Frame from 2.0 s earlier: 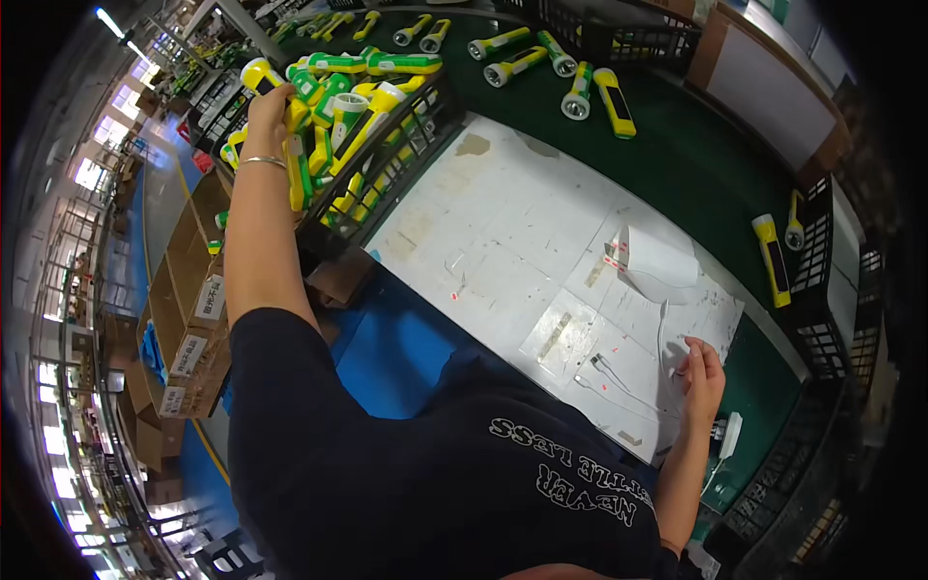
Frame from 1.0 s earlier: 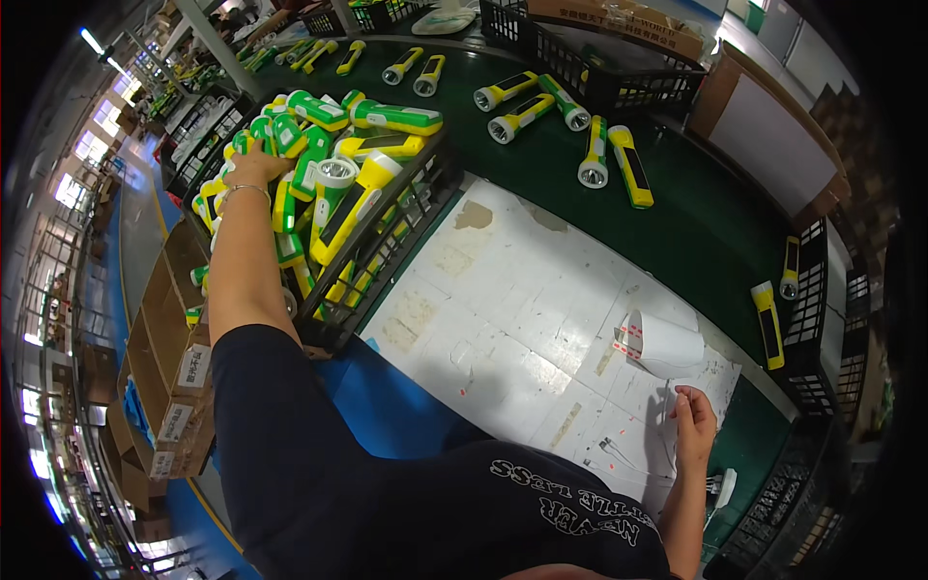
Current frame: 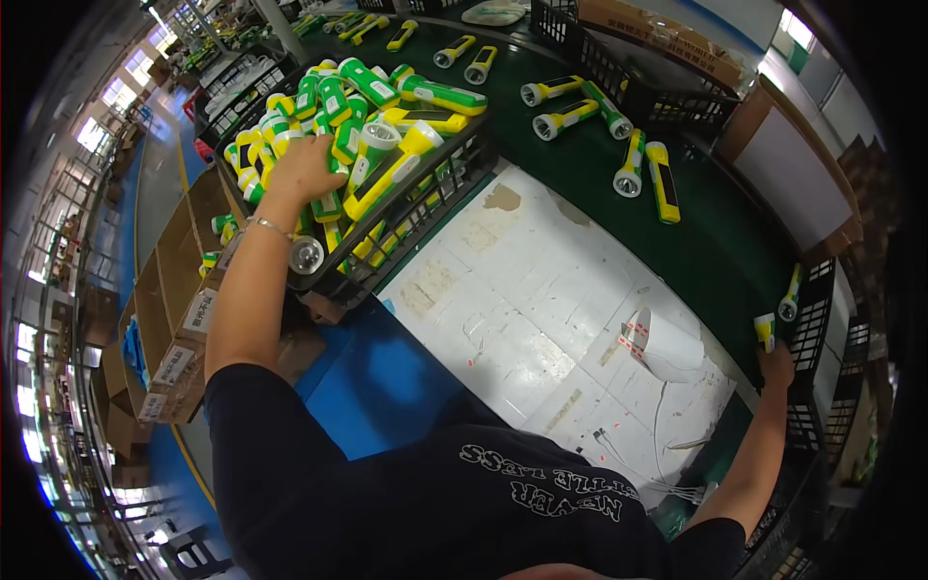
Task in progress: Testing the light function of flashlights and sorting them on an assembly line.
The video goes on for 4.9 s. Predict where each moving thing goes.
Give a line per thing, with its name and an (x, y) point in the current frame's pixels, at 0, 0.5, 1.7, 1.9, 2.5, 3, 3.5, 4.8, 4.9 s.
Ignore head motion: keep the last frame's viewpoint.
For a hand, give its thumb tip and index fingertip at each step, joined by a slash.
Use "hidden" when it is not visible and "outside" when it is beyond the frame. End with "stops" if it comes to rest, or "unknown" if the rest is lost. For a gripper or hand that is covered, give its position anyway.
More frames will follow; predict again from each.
green and yellow flashlight: (768, 345) (759, 352) (769, 361) (705, 365) (652, 402) (649, 396) (655, 411) (647, 415) (641, 418)
white charging cable: (657, 420) (657, 420) (657, 420) (657, 420) (652, 435) (653, 427) (660, 428) (665, 465) (665, 465)
left hand: (340, 177)/(330, 142) (318, 155)/(318, 123) (337, 111)/(306, 101) (641, 296)/(652, 285) (667, 369)/(668, 394) (666, 363)/(666, 388) (675, 390)/(673, 395) (583, 405)/(609, 379) (592, 428)/(618, 396)
right hand: (760, 354)/(777, 342) (754, 365)/(770, 352) (775, 349)/(779, 343) (732, 362)/(724, 356) (670, 450)/(655, 442) (651, 449)/(636, 440) (648, 444)/(651, 447) (663, 454)/(694, 404) (655, 445)/(682, 399)

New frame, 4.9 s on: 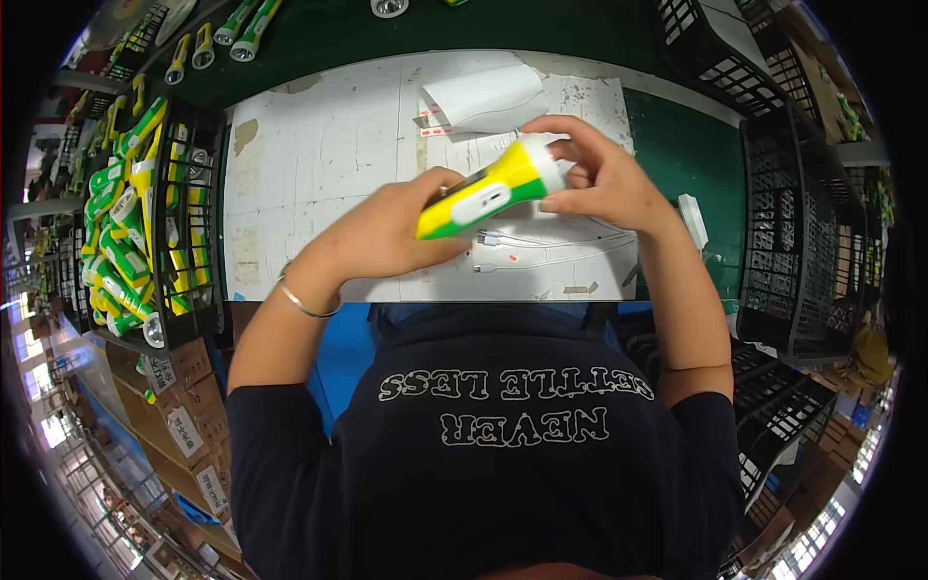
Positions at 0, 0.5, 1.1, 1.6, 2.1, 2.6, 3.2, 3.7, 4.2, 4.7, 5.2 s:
green and yellow flashlight: (490, 188) (465, 170) (503, 158) (511, 157) (401, 98) (103, 292) (141, 293) (113, 260) (131, 309) stops
green and yellow flashlight: outside outside outside outside outside outside outside outside outside (520, 111) (517, 152)
white charging cable: (583, 219) (541, 160) (549, 167) (547, 170) (549, 186) (528, 202) (528, 202) (528, 202) (528, 202) (528, 202) (581, 200)
left hand: (454, 242)/(457, 188) (482, 196)/(459, 149) (513, 199)/(494, 139) (516, 200)/(494, 137) (429, 135)/(379, 87) (114, 273)/(96, 303) (124, 297)/(114, 316) (127, 262)/(90, 275) (346, 63)/(333, 43) (499, 58)/(542, 74) (516, 102)/(538, 121)
right hand: (548, 204)/(536, 132) (533, 163)/(534, 163) (538, 173)/(540, 182) (537, 172)/(541, 184) (549, 185)/(557, 197) (573, 148)/(563, 136) (551, 98)/(542, 86) outside (551, 16)/(554, 34) (571, 185)/(548, 178) (578, 201)/(572, 206)

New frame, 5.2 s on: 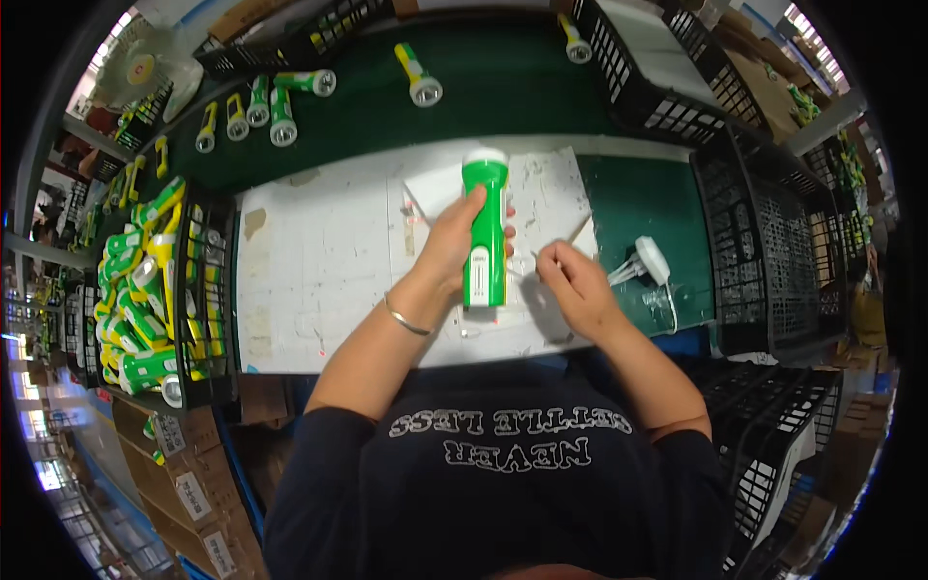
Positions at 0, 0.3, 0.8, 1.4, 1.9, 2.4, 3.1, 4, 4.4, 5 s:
green and yellow flashlight: (484, 229) (488, 243) (476, 245) (471, 258) (445, 244) (474, 231) (271, 178) (140, 231) stops
green and yellow flashlight: (573, 38) (573, 38) (573, 38) (573, 38) (573, 38) (573, 38) (573, 38) (573, 38) (570, 37) (467, 183)
white charging cable: (542, 261) (518, 250) (512, 250) (537, 280) (493, 237) (507, 245) (510, 256) (546, 253) stops
left hand: (480, 187)/(501, 200) (481, 200)/(499, 204) (486, 213)/(490, 205) (418, 309)/(419, 272) (457, 280)/(437, 244) (469, 271)/(448, 222) (309, 211)/(262, 195) (167, 223)/(153, 222) (201, 180)/(177, 156) (425, 131)/(502, 165)
right hand: (540, 263)/(537, 268) (506, 276)/(515, 274) (490, 260)/(529, 264) (542, 270)/(523, 205) (486, 247)/(496, 237) (497, 249)/(505, 254) (512, 251)/(519, 257) (570, 85)/(586, 68) (566, 62)/(574, 44) (564, 162)/(525, 120)

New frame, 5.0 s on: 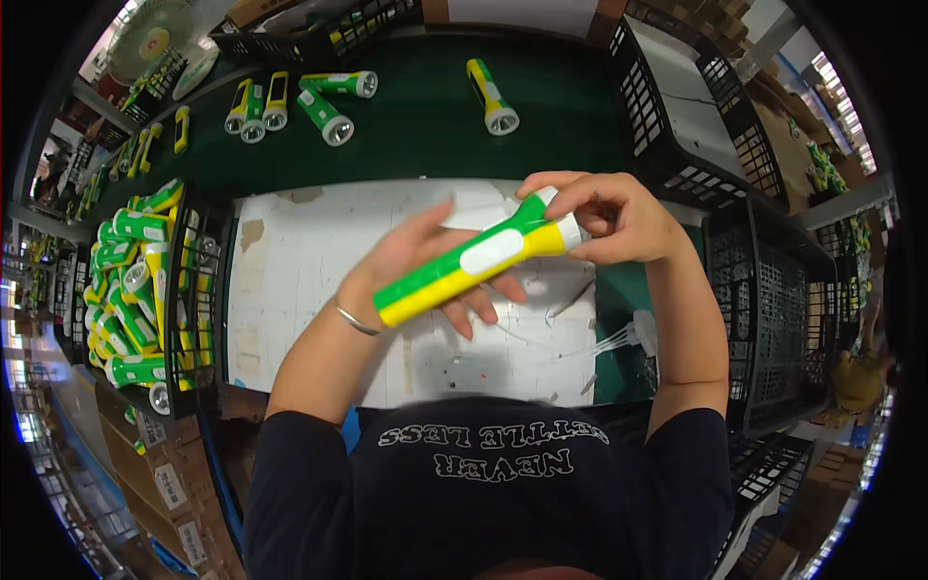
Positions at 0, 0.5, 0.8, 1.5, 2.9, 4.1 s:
green and yellow flashlight: (478, 261) (468, 297) (475, 305) (461, 300) (440, 290) (455, 267)
white charging cable: (558, 316) (558, 316) (541, 337) (505, 345) (490, 299) (507, 311)
left hand: (441, 188)/(516, 234) (465, 253)/(490, 268) (473, 258)/(493, 271) (447, 250)/(479, 257) (445, 335)/(426, 286) (448, 305)/(424, 260)
right hand: (582, 244)/(550, 197) (543, 309)/(541, 285) (536, 330)/(536, 324) (473, 391)/(500, 391) (482, 302)/(493, 293) (502, 313)/(507, 310)

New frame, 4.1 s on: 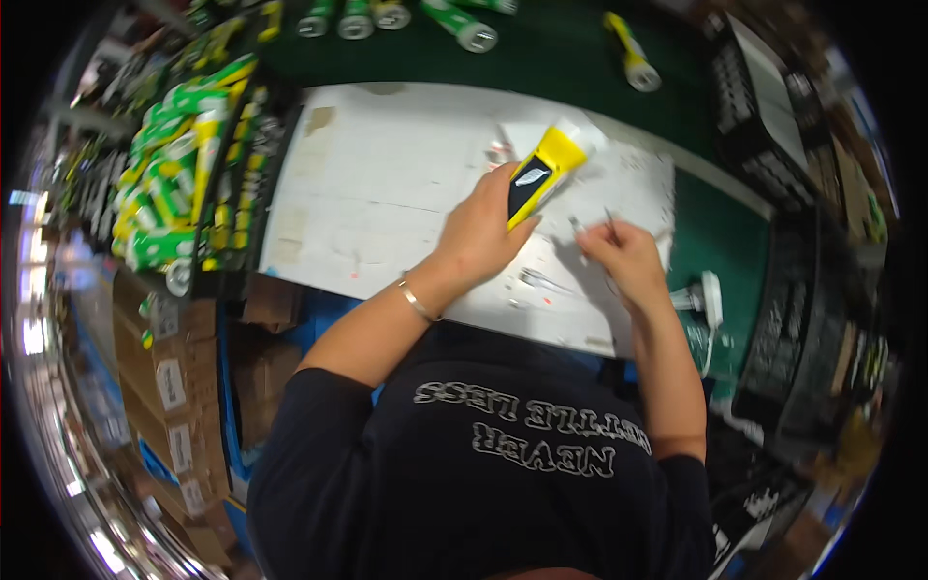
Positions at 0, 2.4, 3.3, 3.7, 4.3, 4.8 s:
green and yellow flashlight: (548, 171) (162, 198) stops
green and yellow flashlight: (631, 52) (555, 208) (542, 197) (566, 218) (529, 205) (552, 202)
white charging cable: (586, 236) (600, 254) (577, 228) (577, 228) (577, 228) (584, 223)
left hand: (527, 215)/(512, 161) (554, 173)/(572, 196) (538, 157)/(556, 168) (551, 245)/(554, 198) (511, 258)/(509, 208) (539, 252)/(527, 200)
right hand: (580, 237)/(584, 238) (599, 267)/(608, 244) (534, 282)/(569, 274) (597, 238)/(600, 188) (566, 231)/(578, 196) (578, 228)/(577, 230)

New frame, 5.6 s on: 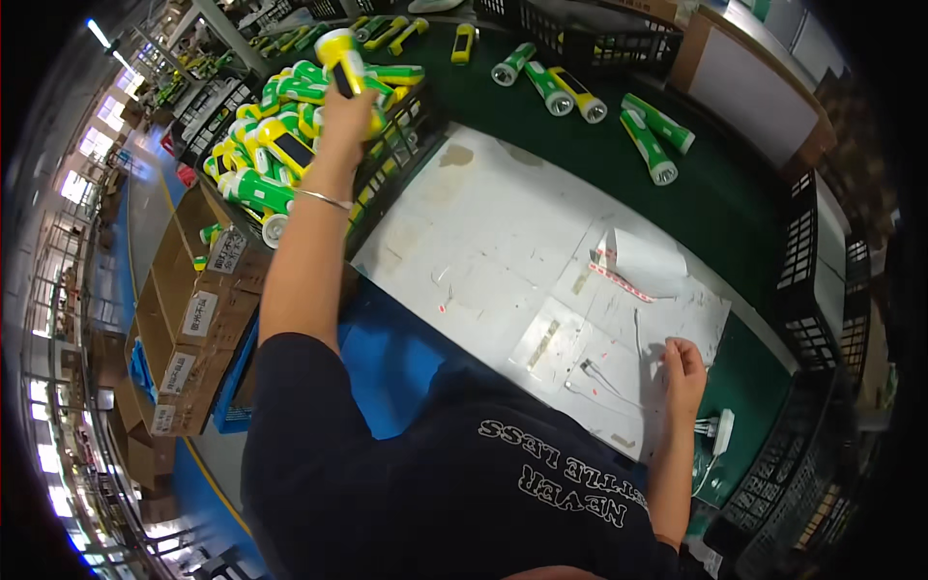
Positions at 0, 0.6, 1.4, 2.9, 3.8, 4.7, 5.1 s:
green and yellow flashlight: (648, 146) (648, 146) (659, 179) (643, 323) (638, 336) (639, 308) (646, 313)
white charging cable: (638, 345) (638, 345) (638, 345) (638, 345) (638, 345) (651, 331) (652, 335)
left hand: (375, 89)/(352, 85) (453, 55)/(441, 20) (644, 187)/(662, 168) (651, 277)/(659, 296) (587, 341)/(610, 311) (609, 343)/(611, 300) (610, 335)/(622, 295)
right hand: (668, 347)/(667, 345) (660, 342)/(659, 338) (658, 360)/(657, 355) (622, 377)/(633, 380) (656, 373)/(677, 321) (648, 329)/(644, 329) (647, 333)/(644, 335)

